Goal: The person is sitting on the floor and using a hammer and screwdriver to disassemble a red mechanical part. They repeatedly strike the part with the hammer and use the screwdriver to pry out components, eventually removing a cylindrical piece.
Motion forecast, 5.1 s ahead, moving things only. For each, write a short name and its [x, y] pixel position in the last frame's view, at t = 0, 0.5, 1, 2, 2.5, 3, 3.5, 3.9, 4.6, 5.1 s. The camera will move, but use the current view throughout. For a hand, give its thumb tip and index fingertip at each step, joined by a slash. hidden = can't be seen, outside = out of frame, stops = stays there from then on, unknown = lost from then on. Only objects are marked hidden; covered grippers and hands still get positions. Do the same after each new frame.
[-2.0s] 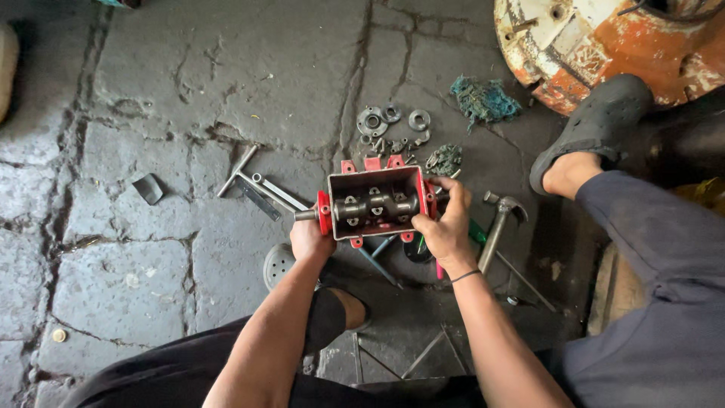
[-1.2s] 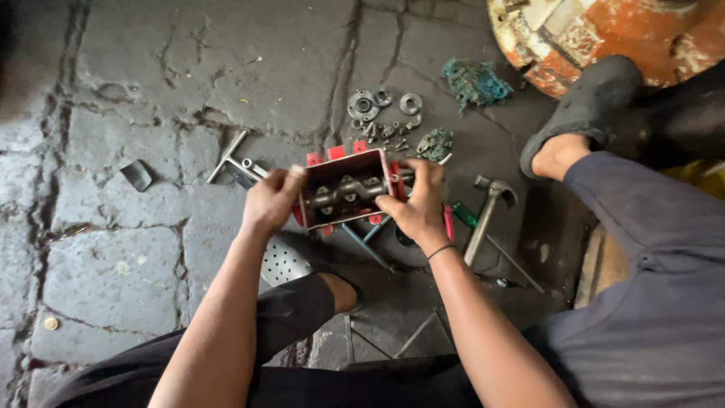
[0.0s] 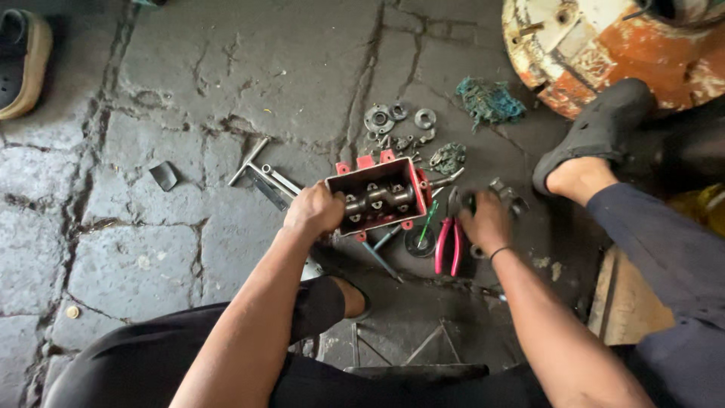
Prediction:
red metal pump housing: [377, 197] [387, 190] [397, 190] [373, 183] [385, 187] [391, 184] [392, 199] [393, 198] [400, 206] [393, 180]
steel crankshaft: [379, 199] [387, 195] [397, 195] [373, 191] [385, 193] [388, 191] [390, 204] [392, 202] [399, 211] [391, 187]
long green-handled screwdriver: [481, 221] [610, 180] [512, 203] hidden hidden outside [653, 305] hidden [720, 388] outside
left hand: [341, 194]/[328, 193] [348, 191]/[336, 190] [364, 187]/[345, 187] [312, 168]/[293, 157] [324, 171]/[301, 155] [332, 167]/[308, 151] [337, 172]/[315, 158] [342, 173]/[319, 156] [348, 175]/[326, 159] [346, 168]/[323, 157]
right hand: [466, 210]/[476, 195] [713, 110]/[692, 116] [598, 107]/[568, 156] unknown

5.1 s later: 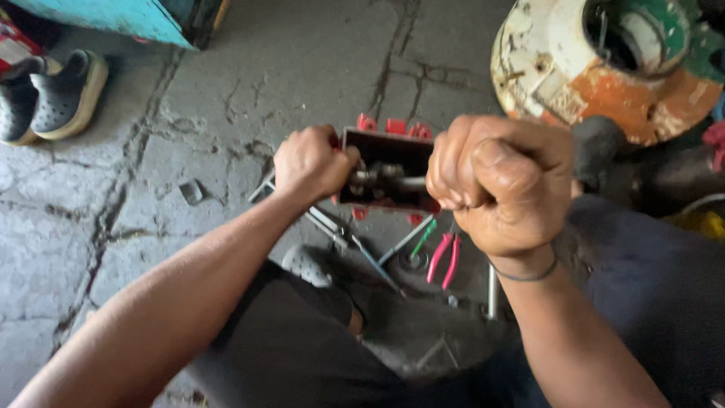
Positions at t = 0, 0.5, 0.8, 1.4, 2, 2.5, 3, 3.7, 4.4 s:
red metal pump housing: [389, 172] [390, 177] [393, 183] [386, 193] [388, 196] [391, 192] [386, 195] [380, 200] [359, 206]
steel crankshaft: [387, 178] [387, 184] [391, 188] [384, 200] [387, 201] [390, 197] [386, 199] [379, 205] [361, 213]
long green-handled screwdriver: [436, 181] [488, 156] [449, 139] [434, 154] [433, 161] [436, 156] [475, 151] [485, 169] [491, 301]
left hand: [354, 159]/[338, 155] [351, 161]/[335, 159] [356, 163]/[340, 159] [357, 165]/[338, 160] [359, 163]/[341, 159] [361, 167]/[344, 162] [353, 171]/[339, 162] [351, 173]/[336, 164] [344, 180]/[325, 170]
right hand: [509, 161]/[506, 211] [606, 106]/[573, 176] [611, 43]/[561, 122] [580, 35]/[544, 112] [553, 86]/[529, 140] [555, 75]/[532, 134] [601, 92]/[561, 143] [585, 96]/[556, 147] [526, 228]/[517, 246]

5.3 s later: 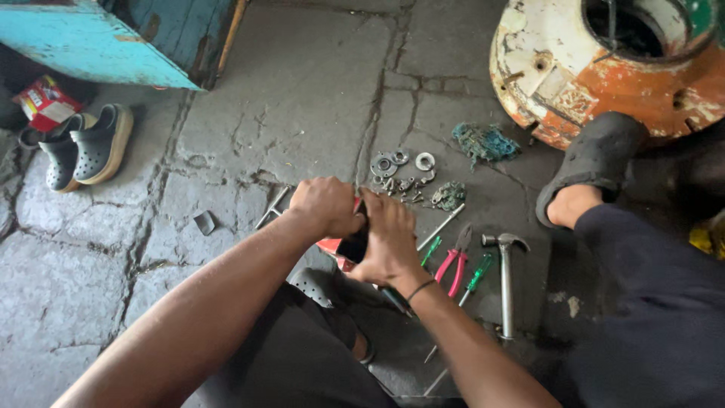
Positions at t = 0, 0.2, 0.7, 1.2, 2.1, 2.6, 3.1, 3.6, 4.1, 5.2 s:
red metal pump housing: [351, 236] [354, 238] [385, 249] [381, 228] [362, 219] [365, 217] [364, 215] [362, 213] [369, 214] [418, 206]
steel claw hammer: [505, 279] [505, 279] [505, 279] [505, 279] [486, 258] [435, 245] [589, 191] [455, 217] [432, 250] [472, 284]
left hand: [358, 220]/[342, 207] [365, 212]/[349, 193] [344, 268]/[340, 223] [364, 251]/[341, 206] [361, 220]/[358, 203] [360, 218]/[357, 208] [364, 216]/[360, 201] [357, 221]/[357, 209] [362, 225]/[359, 203] [400, 228]/[402, 187]
right hand: [344, 264]/[369, 184] [359, 273]/[385, 191] [395, 276]/[409, 198] [417, 251]/[429, 218] [476, 259]/[479, 269] [430, 249]/[440, 248] [558, 200]/[570, 197] [442, 236]/[450, 241] [422, 248]/[431, 249] [459, 274]/[468, 280]

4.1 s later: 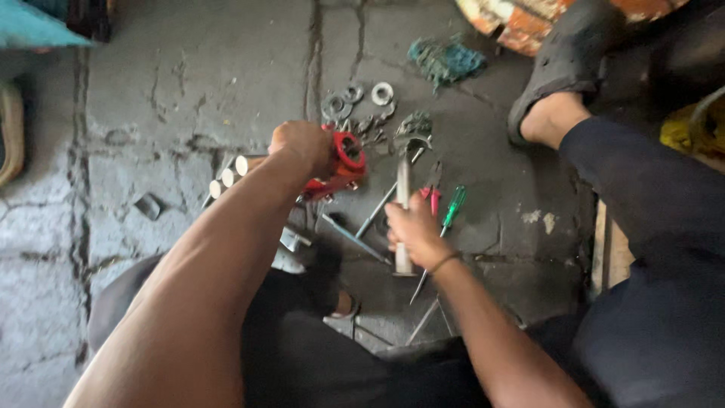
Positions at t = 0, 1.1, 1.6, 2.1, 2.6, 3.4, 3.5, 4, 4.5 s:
red metal pump housing: [331, 164] [377, 150] [379, 168] [260, 152] [231, 154] [249, 111] [253, 108] stops
steel claw hammer: [404, 195] [455, 218] [461, 215] stops
left hand: [324, 178]/[317, 154] [361, 180]/[355, 130] [344, 214]/[295, 152] [259, 180]/[219, 154] [234, 165]/[200, 152] [255, 142]/[222, 132] [253, 144]/[219, 132] [242, 149]/[217, 129] [217, 143]/[206, 123]
right hand: [393, 195]/[404, 193] [440, 210]/[450, 214] [408, 155]/[384, 161] [388, 242]/[396, 247] [388, 250]/[395, 249] [392, 256]/[400, 250] [392, 256]/[402, 248] [392, 253]/[402, 249] [397, 256]/[401, 249]

